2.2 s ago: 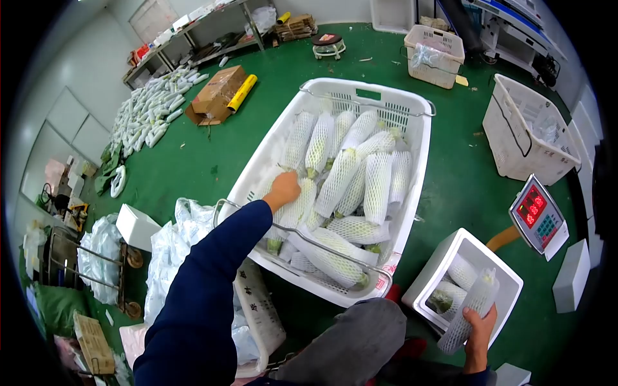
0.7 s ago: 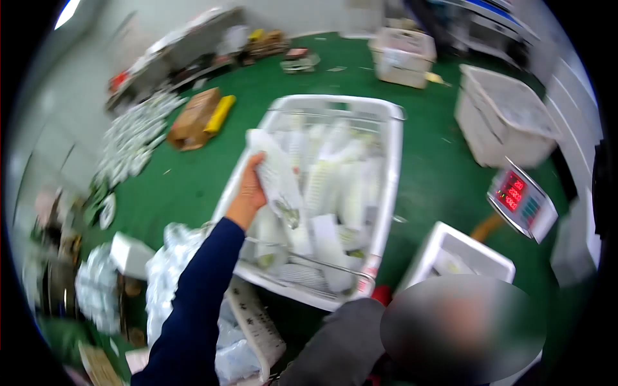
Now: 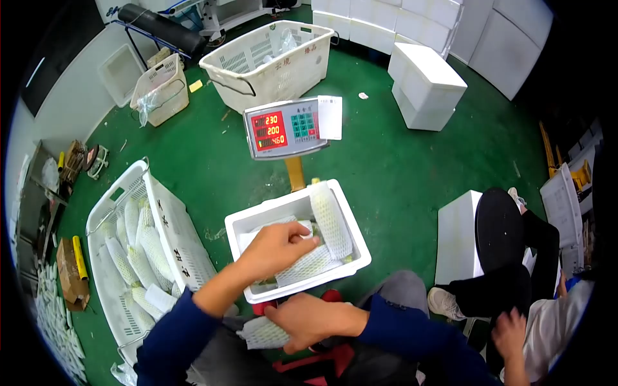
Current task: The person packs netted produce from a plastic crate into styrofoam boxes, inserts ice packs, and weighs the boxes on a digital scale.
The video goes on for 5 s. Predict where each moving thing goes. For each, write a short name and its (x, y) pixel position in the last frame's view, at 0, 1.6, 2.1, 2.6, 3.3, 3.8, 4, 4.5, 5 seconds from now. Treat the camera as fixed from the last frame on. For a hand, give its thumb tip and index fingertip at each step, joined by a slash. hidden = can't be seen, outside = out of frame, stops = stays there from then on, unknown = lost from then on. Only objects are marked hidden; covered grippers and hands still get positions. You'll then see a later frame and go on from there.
netted produce: (267, 333) (276, 258) (265, 333) outside (355, 359) outside outside outside outside
white styrofoam box: (297, 241) (429, 231) hidden hidden (519, 232) stops
ice pack: hidden hidden hidden hidden hidden (446, 351) (554, 254) (567, 262) hidden
left hand: (317, 243)/(306, 235) (304, 265)/(288, 240) unknown
right hand: (292, 344)/(281, 316) (446, 284)/(447, 277) unknown

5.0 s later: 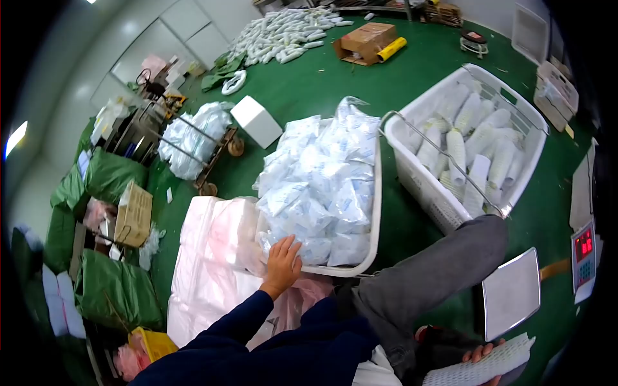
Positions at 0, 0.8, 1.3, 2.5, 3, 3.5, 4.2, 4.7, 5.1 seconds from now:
netted produce: (481, 365) (468, 358) (465, 362) hidden (504, 283) (506, 295) stops
white styrofoam box: hidden (249, 300) (243, 281) (521, 295) (522, 298) stops
netted produce: (476, 183) (476, 183) (476, 183) (476, 183) (476, 183) (476, 183) (553, 203) (570, 280) (524, 284)
left hand: (299, 258)/(298, 243) (233, 309)/(231, 311) (205, 275)/(206, 270) (510, 307)/(512, 307) (505, 307)/(514, 304) (492, 181)/(495, 180) (540, 201)/(548, 187) (577, 280)/(575, 267) (456, 160)/(444, 150)
right hand: (498, 380)/(502, 339) (483, 374)/(484, 341) (479, 376)/(484, 337) unknown

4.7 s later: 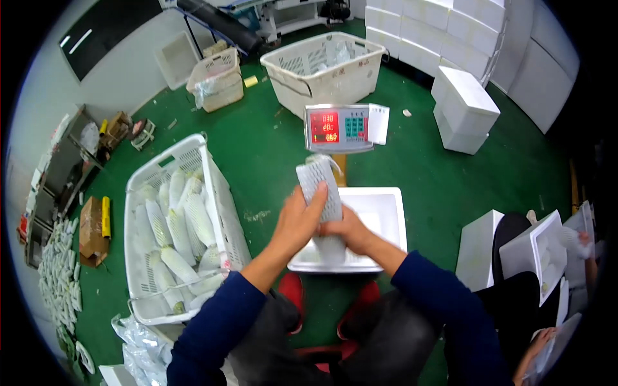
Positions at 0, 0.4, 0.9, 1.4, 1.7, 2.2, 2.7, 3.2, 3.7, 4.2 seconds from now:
netted produce: (322, 203) (328, 227) (322, 235) stops
netted produce: (180, 266) (181, 266) (180, 266) (227, 196) (319, 204) (326, 215) stops
netted produce: (200, 219) (200, 219) (200, 219) (200, 219) (200, 219) (198, 215) (292, 181) (331, 237) (335, 257) (333, 263)
netted produce: (180, 234) (180, 234) (180, 234) (180, 234) (180, 234) (180, 234) (180, 234) (180, 234) (180, 234) (183, 196)
left hand: (326, 191)/(313, 186) (181, 271)/(171, 276) (179, 253)/(183, 255) (228, 203)/(224, 192) (188, 215)/(184, 209) (212, 217)/(190, 219) (281, 209)/(270, 171) (315, 247)/(322, 224) (204, 201)/(197, 196) (190, 206)/(192, 194)
right hand: (317, 228)/(312, 202) (340, 242)/(336, 223) (330, 246)/(328, 223) (271, 204)/(263, 188) (330, 223)/(329, 197) (325, 231)/(317, 226) (286, 197)/(283, 181) (329, 234)/(332, 229) (335, 256)/(339, 246) (341, 189)/(348, 192)

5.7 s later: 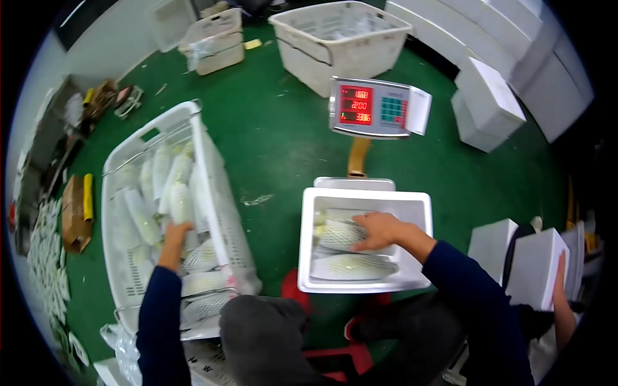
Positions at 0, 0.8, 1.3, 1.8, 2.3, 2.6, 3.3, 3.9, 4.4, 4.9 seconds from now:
netted produce: (346, 235) (358, 245) (353, 241) stops
netted produce: (181, 205) (363, 221) (356, 216) stops
netted produce: hidden hidden hidden (195, 190) (198, 183) (177, 193) (417, 236) (405, 248) (399, 249) (402, 252)
left hand: (192, 227)/(188, 220) (346, 224)/(354, 209) (185, 177)/(183, 183) (206, 206)/(199, 199) (216, 188)/(196, 193) (175, 209)/(187, 196) (398, 218)/(379, 193) (391, 288)/(383, 266) (394, 288)/(384, 268) (324, 274)/(315, 243)
right hand: (354, 251)/(356, 220) (351, 273)/(354, 256) (387, 343)/(380, 314) (339, 311)/(333, 284) (319, 307)/(313, 284) (337, 292)/(332, 262) (411, 220)/(426, 214) (415, 216)/(422, 215) (395, 222)/(405, 211) (396, 224)/(398, 221)

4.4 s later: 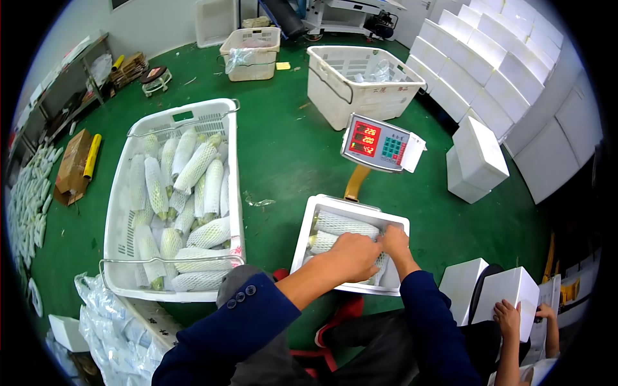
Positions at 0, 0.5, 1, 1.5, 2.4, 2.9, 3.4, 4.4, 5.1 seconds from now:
white styrofoam box: (351, 245) (351, 245) (352, 248) (354, 264) (363, 252) (387, 207) (362, 214) (376, 245) (373, 246)
ice pack: hidden hidden outside (133, 345) (397, 198) (397, 198) (397, 213) (385, 254) (380, 250)
left hand: (376, 271)/(370, 255) (339, 227)/(336, 207) outside (139, 371)/(135, 340) (348, 293)/(341, 271) (376, 253)/(375, 233) (350, 241)/(344, 226) (335, 247)/(325, 230) (376, 241)/(375, 228)
right hand: (379, 238)/(388, 231) (379, 242)/(381, 240) (379, 234)/(380, 228) (346, 277)/(342, 256) (425, 227)/(423, 228) (402, 212)/(410, 191) (396, 195)/(403, 189) (402, 248)/(409, 243) (405, 276)/(403, 276)

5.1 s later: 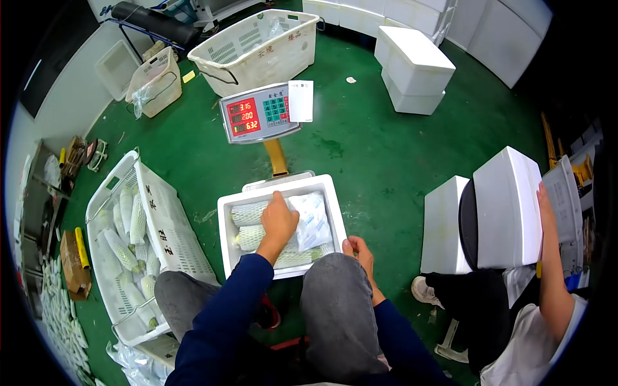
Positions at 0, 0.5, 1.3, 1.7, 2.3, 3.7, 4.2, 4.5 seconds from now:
white styrofoam box: (282, 227) (299, 226) (352, 200) (388, 196) stops
ice pack: (310, 220) (326, 217) hidden hidden hidden hidden hidden hidden
white styrofoam box: hidden hidden hidden hidden outside hidden hidden (120, 198)
left hand: (294, 215)/(289, 202) (245, 245)/(247, 227) outside outside outside unknown
right hand: (343, 242)/(348, 240) (358, 234)/(358, 231) (311, 237)/(320, 222) (275, 239)/(282, 224) (291, 231)/(296, 218) (347, 203)/(348, 202) (339, 174)/(329, 165) (352, 119)/(279, 133)

